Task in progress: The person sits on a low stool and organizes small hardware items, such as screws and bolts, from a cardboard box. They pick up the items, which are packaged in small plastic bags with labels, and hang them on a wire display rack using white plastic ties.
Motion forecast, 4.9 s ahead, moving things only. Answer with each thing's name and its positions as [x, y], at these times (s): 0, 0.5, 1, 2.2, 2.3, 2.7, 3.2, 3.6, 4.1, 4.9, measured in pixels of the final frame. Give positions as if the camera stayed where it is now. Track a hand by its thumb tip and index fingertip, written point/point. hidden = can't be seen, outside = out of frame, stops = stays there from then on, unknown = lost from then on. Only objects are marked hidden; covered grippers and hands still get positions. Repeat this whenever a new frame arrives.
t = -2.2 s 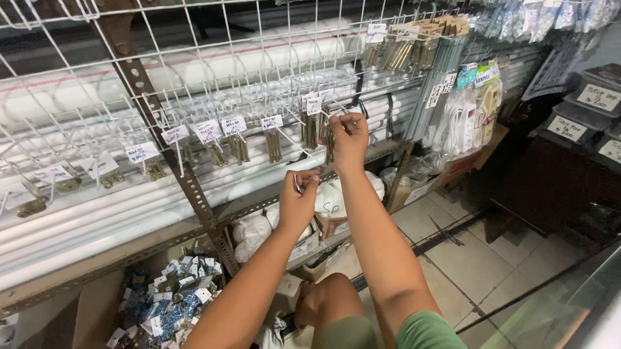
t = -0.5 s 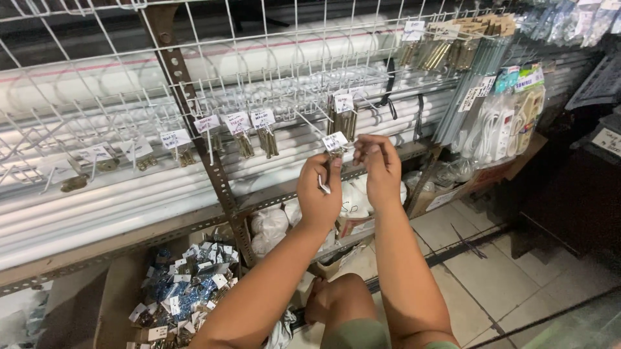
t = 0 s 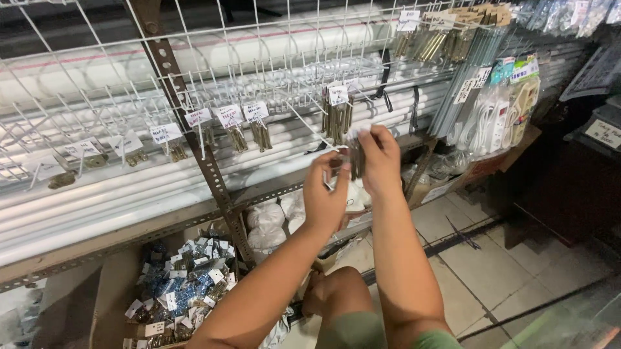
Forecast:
labeled bag of long brass bolts: [357, 148] [330, 134] [316, 120] [305, 114] stops
small labeled bag of short screws: [328, 182] [301, 187] [299, 189] [270, 251] [266, 258] [226, 276] [222, 274] [228, 244] [238, 249] [241, 253]
white-labeled bag of brass bolts: [259, 125] [259, 125] [259, 125] [259, 125] [259, 125] [259, 125] [271, 136] [275, 146] [341, 191] [339, 167]
left hand: [348, 165]/[335, 180] [320, 173]/[308, 187] [294, 178]/[304, 189] [265, 261]/[259, 252] [262, 265]/[257, 260] [222, 276]/[220, 268] [219, 275]/[217, 265] [239, 242]/[239, 238] [248, 247]/[249, 244] [252, 252]/[252, 248]
right hand: [359, 131]/[360, 132] [332, 117]/[331, 119] [321, 103]/[324, 106] [285, 244]/[282, 246] [279, 252]/[277, 251] [272, 159]/[279, 141] [267, 141]/[279, 130] [282, 165]/[283, 149] [347, 181]/[345, 177] [349, 158]/[353, 156]

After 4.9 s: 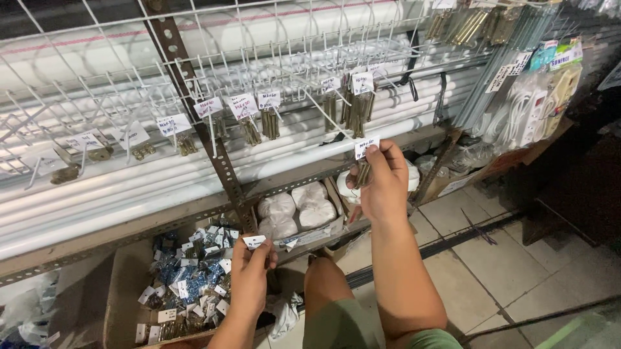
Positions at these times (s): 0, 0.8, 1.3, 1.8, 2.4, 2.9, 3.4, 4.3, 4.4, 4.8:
small labeled bag of short screws: [255, 245] [257, 247] [251, 255] [248, 257] [246, 252] [249, 246] [252, 248] stops
white-labeled bag of brass bolts: [365, 160] [327, 130] [310, 100] [306, 102] stops
white-labeled bag of brass bolts: [270, 111] [270, 111] [270, 111] [271, 114] [275, 117] [285, 137] [293, 143] [359, 162] stops
left hand: [266, 244]/[267, 240] [268, 247]/[266, 240] [262, 254]/[260, 247] [259, 256]/[257, 249] [258, 252]/[256, 244] [261, 244]/[261, 238] [264, 248]/[263, 241] [269, 250]/[267, 243] stops
right hand: [374, 150]/[378, 148] [332, 122]/[330, 117] [317, 102]/[318, 97] [270, 123]/[286, 109] [278, 123]/[285, 118] [287, 141]/[289, 132] [295, 133]/[294, 134] [367, 150]/[371, 138] [365, 150]/[370, 138] [370, 149]/[373, 137]

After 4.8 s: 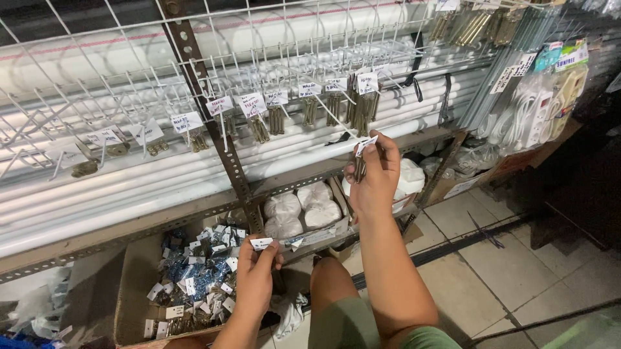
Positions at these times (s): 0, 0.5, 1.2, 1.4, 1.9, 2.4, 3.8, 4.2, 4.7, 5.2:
small labeled bag of short screws: [261, 247] [262, 247] [251, 251] [250, 251] [251, 251] [253, 251] [260, 252] [261, 252] [260, 249] [249, 252]
white-labeled bag of brass bolts: [363, 158] [334, 126] [311, 107] [311, 107] [311, 107] [311, 107] [311, 107] [311, 107] [311, 107] hidden
white-labeled bag of brass bolts: [277, 110] [277, 110] [277, 110] [276, 112] [281, 117] [304, 160] [366, 163] [364, 163] [323, 127] [313, 117]
left hand: [273, 247]/[271, 240] [273, 248]/[271, 239] [261, 250]/[260, 243] [261, 251]/[259, 244] [262, 251]/[260, 245] [265, 252]/[262, 244] [271, 251]/[269, 243] [272, 251]/[270, 245] [271, 249]/[270, 242] [261, 252]/[259, 245]
right hand: [373, 147]/[376, 135] [331, 121]/[345, 106] [279, 128]/[297, 110] [276, 121]/[293, 105] [288, 114]/[289, 110] [316, 152]/[322, 148] [373, 153]/[373, 153] [374, 152]/[374, 152] [330, 121]/[330, 117] [311, 133]/[327, 131]

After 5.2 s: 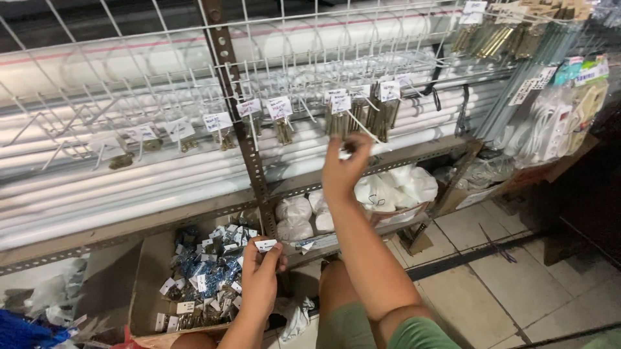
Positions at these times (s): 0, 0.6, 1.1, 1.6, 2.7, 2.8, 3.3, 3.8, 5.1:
bolt bag with red-lettered label: [281, 118] [287, 125] [296, 143] [316, 141] [303, 112] [303, 112] [303, 112] [303, 112] hidden
labeled bag of medium brass bolts: hidden hidden [278, 117] [278, 117] [278, 117] [278, 117] [283, 118] [291, 136] [301, 117]
right hand: [331, 137]/[347, 136] [278, 133]/[296, 121] [295, 147]/[298, 141] [319, 138]/[324, 136] [297, 128]/[313, 123] [289, 140]/[311, 131] [283, 135]/[290, 129] [299, 140]/[300, 134] [307, 117]/[309, 117]

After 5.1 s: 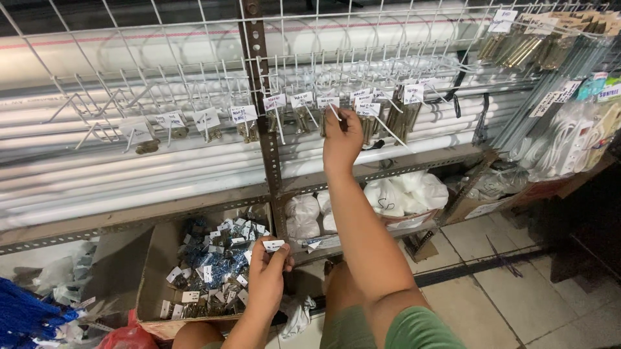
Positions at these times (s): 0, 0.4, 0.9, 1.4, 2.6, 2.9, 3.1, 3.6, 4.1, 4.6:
small labeled bag of short screws: [274, 249] [272, 250] [270, 214] [292, 154] [306, 142] [299, 138] [293, 157] [289, 204] [294, 199] [261, 148]
labeled bag of medium brass bolts: [303, 110] [303, 110] [304, 118] [314, 128] [331, 128] [328, 113] stops
left hand: [284, 251]/[281, 241] [282, 251]/[279, 242] [288, 210]/[278, 210] [300, 131]/[297, 130] [323, 120]/[321, 122] [316, 120]/[313, 127] [317, 146]/[305, 147] [255, 196]/[283, 169] [293, 197]/[293, 198] [274, 134]/[268, 133]
right hand: [330, 113]/[332, 113] [304, 142]/[311, 139] [307, 129]/[305, 134] [313, 136]/[315, 137] [333, 119]/[332, 122] [334, 110]/[334, 117] [336, 123]/[341, 121] [293, 208]/[296, 199] [309, 182]/[304, 185] [285, 122]/[288, 122]

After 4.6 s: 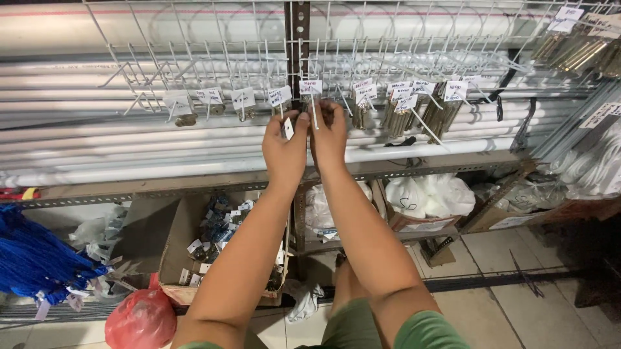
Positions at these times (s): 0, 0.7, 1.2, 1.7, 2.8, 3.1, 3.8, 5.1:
small labeled bag of short screws: [288, 129] [298, 151] [290, 166] [323, 134] [262, 129] [260, 123] [257, 123] [261, 116]
small bolt bag with pinkish label: [310, 96] [320, 135] [308, 143] [344, 122] [338, 101] stops
labeled bag of short brass bolts: [280, 101] [280, 101] [280, 101] [280, 101] [277, 103] [279, 103] [281, 106] [319, 137]
left hand: [304, 115]/[297, 114] [313, 135]/[308, 131] [301, 145]/[301, 147] [332, 118]/[334, 119] [273, 112]/[261, 106] [270, 109]/[268, 105] [267, 110]/[270, 108] [277, 100]/[267, 101]
right hand: [315, 104]/[318, 105] [323, 130]/[323, 133] [315, 139]/[316, 139] [349, 117]/[348, 121] [287, 127]/[301, 116] [285, 116]/[288, 117] [282, 117]/[296, 110] [328, 126]/[328, 136]

